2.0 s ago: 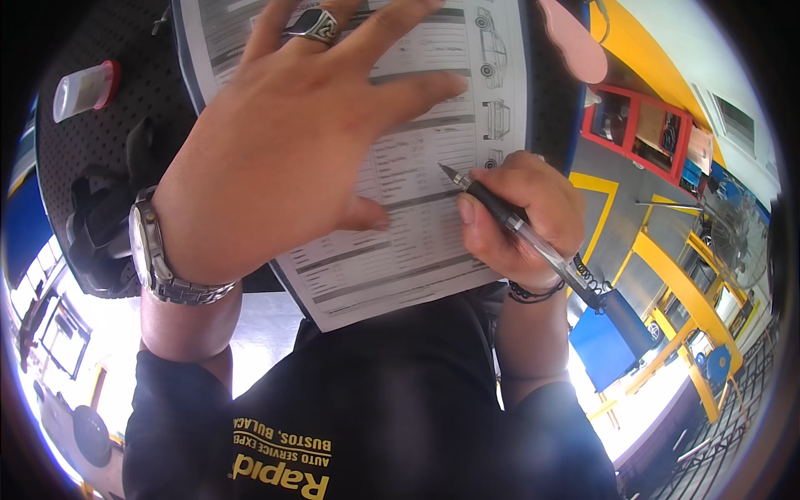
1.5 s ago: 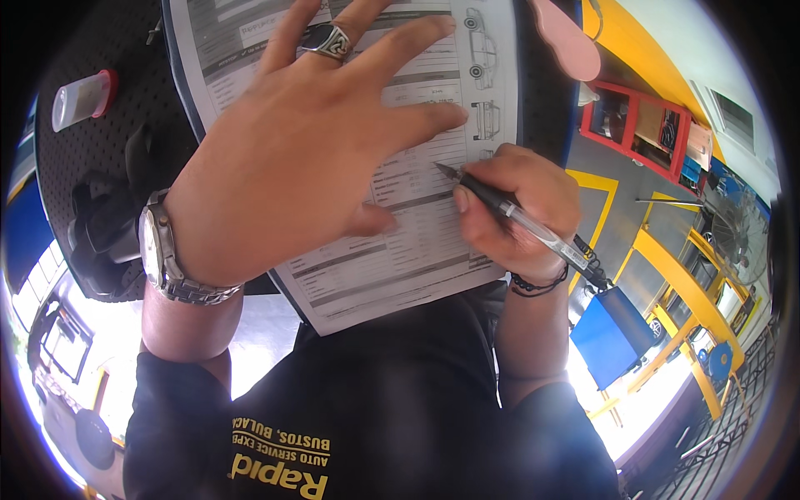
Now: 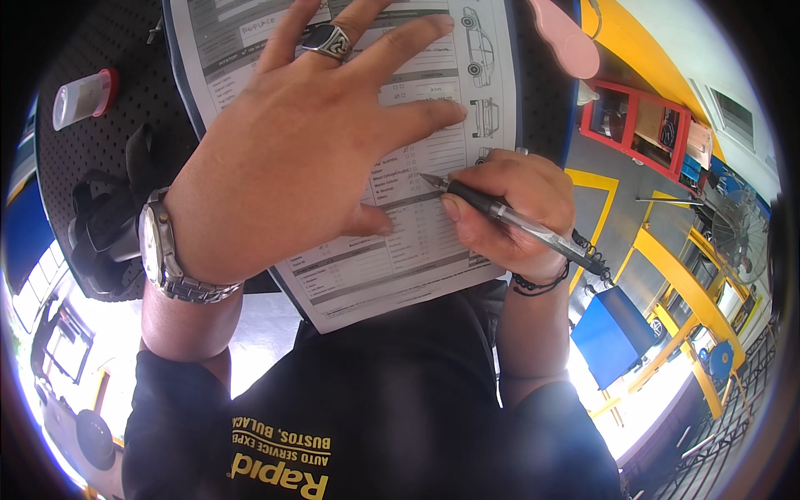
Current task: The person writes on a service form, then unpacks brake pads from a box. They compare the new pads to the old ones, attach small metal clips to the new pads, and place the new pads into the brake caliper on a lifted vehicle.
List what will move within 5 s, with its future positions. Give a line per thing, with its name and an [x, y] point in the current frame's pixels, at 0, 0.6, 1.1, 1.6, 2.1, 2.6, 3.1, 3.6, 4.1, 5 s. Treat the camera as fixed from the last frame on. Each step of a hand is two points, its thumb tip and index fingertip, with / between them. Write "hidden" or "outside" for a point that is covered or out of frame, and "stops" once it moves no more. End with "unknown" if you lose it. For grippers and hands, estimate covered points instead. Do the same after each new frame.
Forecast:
black and clear pen: [510, 217] [509, 219] [504, 219] [502, 217] [519, 218] [515, 292] [529, 201] [511, 236] [518, 228] [519, 208]
right hand: [443, 204]/[465, 185] [440, 204]/[466, 188] [436, 204]/[462, 188] [435, 203]/[463, 188] [445, 213]/[470, 187] [442, 315]/[476, 262] [472, 177]/[495, 165] [451, 219]/[476, 203] [456, 214]/[485, 199] [458, 188]/[478, 177]

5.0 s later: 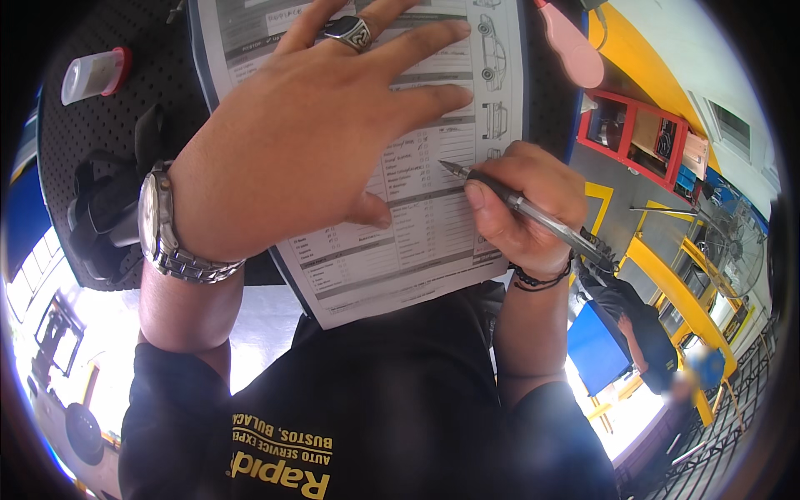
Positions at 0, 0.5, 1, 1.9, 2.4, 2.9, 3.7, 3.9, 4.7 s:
black and clear pen: [522, 206] [517, 201] [504, 211] [511, 205] [501, 204] [536, 203] [515, 201] [542, 203] [463, 156]
right hand: [464, 185]/[484, 175] [454, 196]/[477, 175] [445, 211]/[468, 180] [453, 187]/[469, 170] [449, 188]/[465, 170] [475, 192]/[491, 172] [458, 179]/[478, 163] [478, 174]/[501, 160] [413, 168]/[435, 161]

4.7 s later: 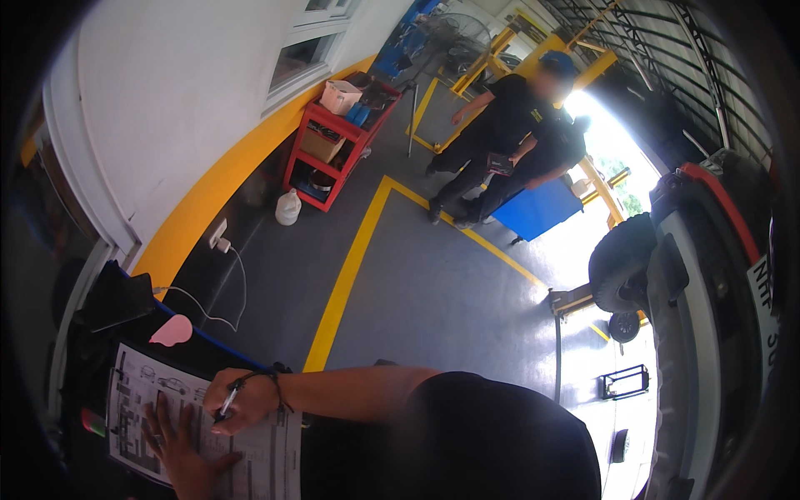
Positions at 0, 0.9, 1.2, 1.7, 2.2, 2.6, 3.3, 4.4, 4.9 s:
black and clear pen: [228, 401] [221, 366] stops
red and black cardboard box: [499, 164] [499, 164] [499, 164] [499, 164] [499, 164] [499, 164] [499, 164] [455, 400] [448, 440]
left hand: [238, 465]/[182, 414] [203, 437]/[167, 407] [113, 383]/[110, 362] [173, 413]/[156, 393] [395, 445]/[390, 440] [409, 451]/[415, 445] [434, 412]/[439, 398] [449, 420]/[388, 386] [425, 474]/[375, 457]
right hand: [220, 432]/[228, 415] [249, 385]/[256, 364] [309, 442]/[298, 419] [615, 475]/[656, 452] [582, 408]/[580, 398] [466, 416]/[458, 411] [476, 436]/[470, 433] [481, 419]/[474, 409] [482, 420]/[466, 415]

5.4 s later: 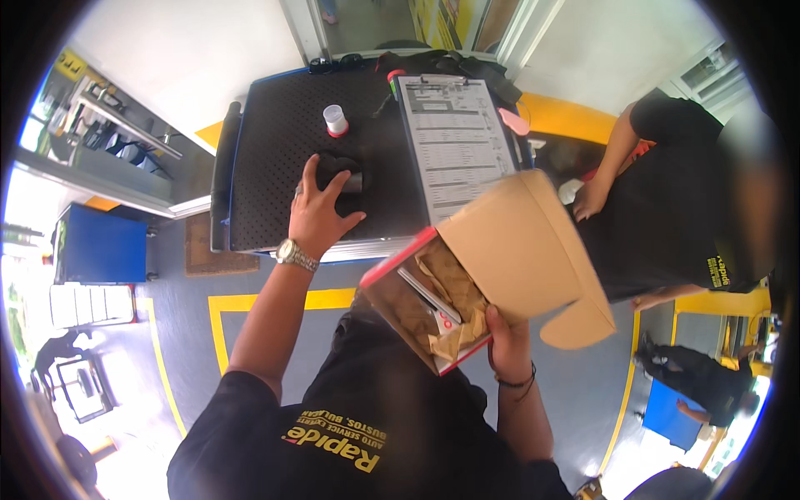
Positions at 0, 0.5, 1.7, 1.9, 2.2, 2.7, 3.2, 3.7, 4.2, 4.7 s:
red and black cardboard box: [434, 295] [317, 203] [329, 186] stops
brown wrapping paper: [456, 312] [456, 312] [362, 152] [299, 107] [271, 114] [365, 145] [360, 168] stops
folded white leaflet: [425, 291] [425, 291] [425, 291] [425, 291] [425, 291] [425, 291] [425, 291] [425, 291] [379, 257] [359, 262]
narrow red and white packet: [445, 320] [445, 320] [445, 320] [445, 320] [445, 320] [445, 320] [445, 320] [445, 320] [417, 277] [409, 302]
black strap mount: [340, 179] hidden [264, 156] stops
left hand: [348, 205]/[342, 179] [263, 164]/[261, 144] [326, 176]/[334, 140] [306, 142]/[315, 124] [282, 119]/[287, 98] [338, 169]/[353, 137] [329, 289]/[334, 280] [351, 250]/[343, 238] [373, 267]/[375, 265] [359, 255]/[363, 248]
right hand: [489, 312]/[488, 291] [366, 195]/[367, 183] [395, 124]/[399, 113] [351, 147]/[375, 118] [362, 256]/[381, 242] [454, 321]/[454, 321] [408, 363]/[410, 363] [412, 290]/[418, 290] [414, 283]/[423, 285] [398, 310]/[408, 301]

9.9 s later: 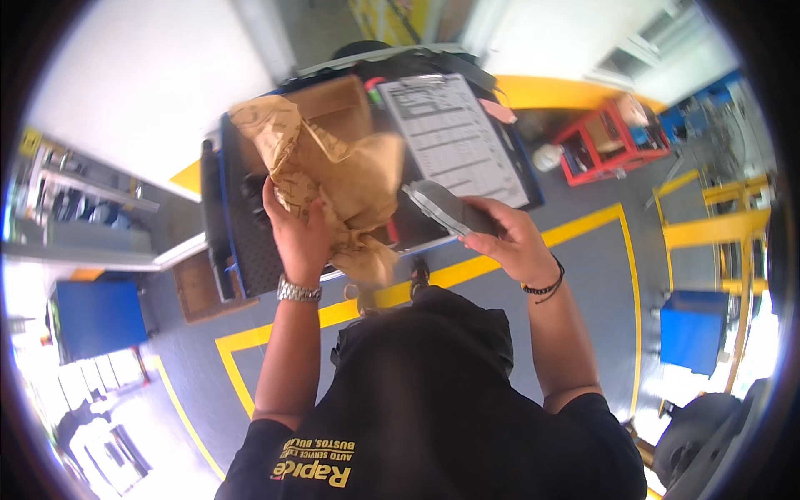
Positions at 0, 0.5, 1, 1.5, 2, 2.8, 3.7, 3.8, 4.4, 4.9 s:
brown wrapping paper: [331, 181] [373, 175] [373, 175] hidden hidden hidden hidden hidden hidden hidden
dark grey brake pad: [450, 210] [602, 288] [658, 283] [688, 302] [701, 299] [704, 396] [691, 447] [687, 451] [680, 461] [659, 497]
left hand: [315, 199]/[277, 183] [308, 179]/[275, 184] [652, 263]/[663, 248] [686, 294]/[692, 296] [703, 298]/[699, 298] [707, 393]/[704, 396] [693, 446]/[690, 449] [689, 449]/[687, 452] [681, 460]/[679, 462] [661, 496]/[659, 497]
right hand: [465, 240]/[458, 204] [603, 303]/[604, 287] [665, 289]/[656, 285] [685, 302]/[684, 300] [719, 335]/[714, 331] [676, 416]/[670, 418] [691, 442]/[690, 441] [687, 447]/[686, 446] [675, 475]/[673, 475] [652, 498]/[651, 498]

